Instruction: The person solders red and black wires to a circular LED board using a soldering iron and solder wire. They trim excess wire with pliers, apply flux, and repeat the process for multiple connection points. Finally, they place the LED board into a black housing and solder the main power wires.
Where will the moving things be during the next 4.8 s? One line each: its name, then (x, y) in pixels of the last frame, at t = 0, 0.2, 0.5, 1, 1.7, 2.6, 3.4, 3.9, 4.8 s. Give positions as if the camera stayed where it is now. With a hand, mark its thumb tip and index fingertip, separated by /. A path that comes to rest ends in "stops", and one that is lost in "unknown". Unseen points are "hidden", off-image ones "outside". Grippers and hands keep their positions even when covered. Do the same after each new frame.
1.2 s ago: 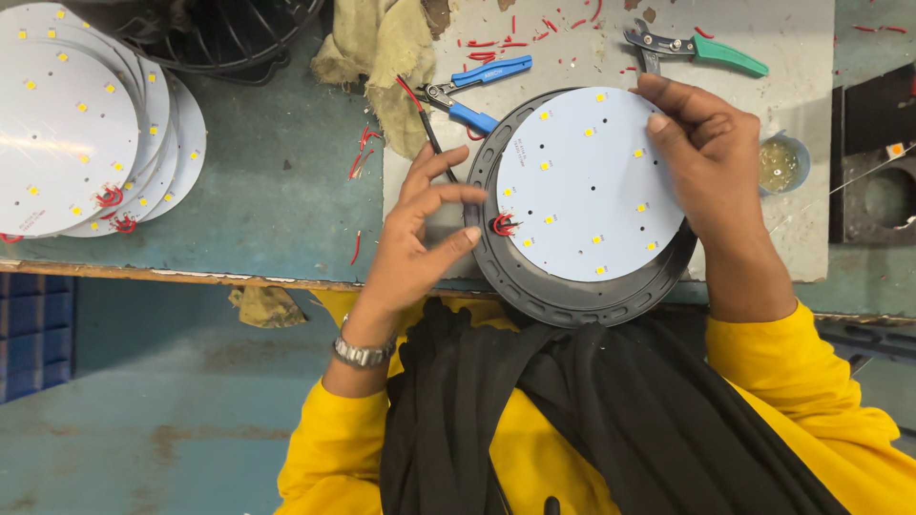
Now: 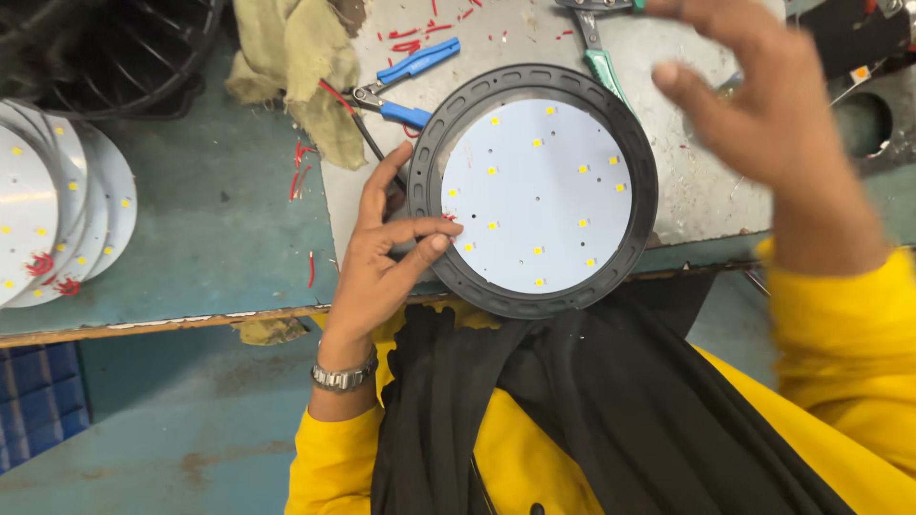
round white LED board: (537, 196) (539, 196) (545, 191) (546, 187) (543, 181) (546, 181) (546, 187) (554, 182) (553, 180)
blue-handled wire cutters: (401, 86) (401, 86) (394, 87) outside (541, 203) (540, 198) (514, 23) (534, 147) (535, 173)
olive cloth rag: (298, 64) (298, 64) (298, 64) (322, 13) (303, 51) stops
left hand: (446, 243)/(454, 225) (456, 232)/(455, 223) (470, 215)/(467, 218) (475, 213)/(473, 211) (481, 195)/(478, 194) (483, 195)/(481, 192) (473, 201)/(470, 199) (481, 193)/(477, 191) (488, 192)/(487, 191)
right hand: (635, 78)/(645, 18) (525, 84)/(507, 36) (427, 130)/(404, 38) outside (539, 204)/(533, 216) (532, 210)/(537, 216) (521, 47)/outside (558, 170)/(535, 160) (561, 196)/(530, 183)

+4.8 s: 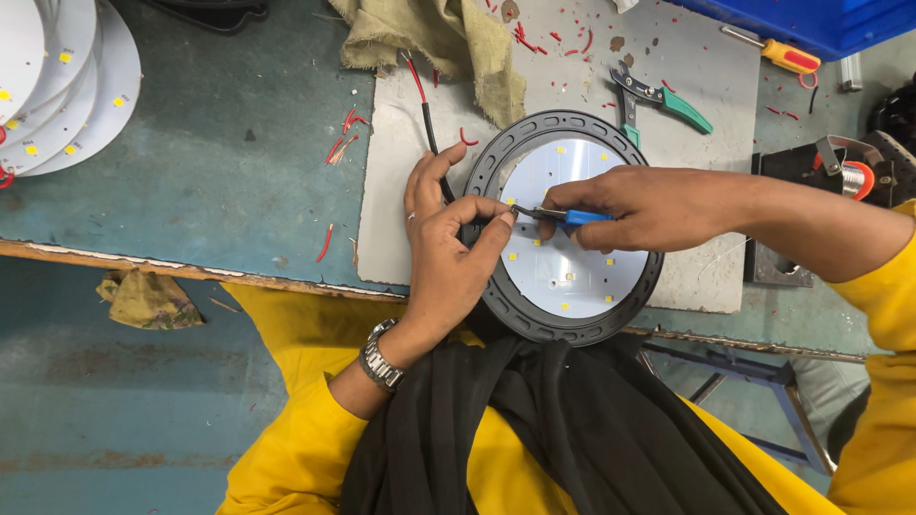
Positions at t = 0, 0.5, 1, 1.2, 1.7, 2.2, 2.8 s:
blue-handled wire cutters: (570, 217) (568, 211) (513, 90) (551, 159) (479, 178) (497, 164) (517, 147)
left hand: (508, 223)/(504, 222) (504, 221)/(501, 220) (486, 226)/(484, 229) (503, 246)/(489, 233) (511, 252)/(493, 234) (508, 252)/(493, 236) (504, 248)/(489, 234)
right hand: (576, 245)/(542, 226) (569, 236)/(543, 216) (519, 106)/(491, 61) (532, 171)/(525, 135) (516, 173)/(497, 150) unknown

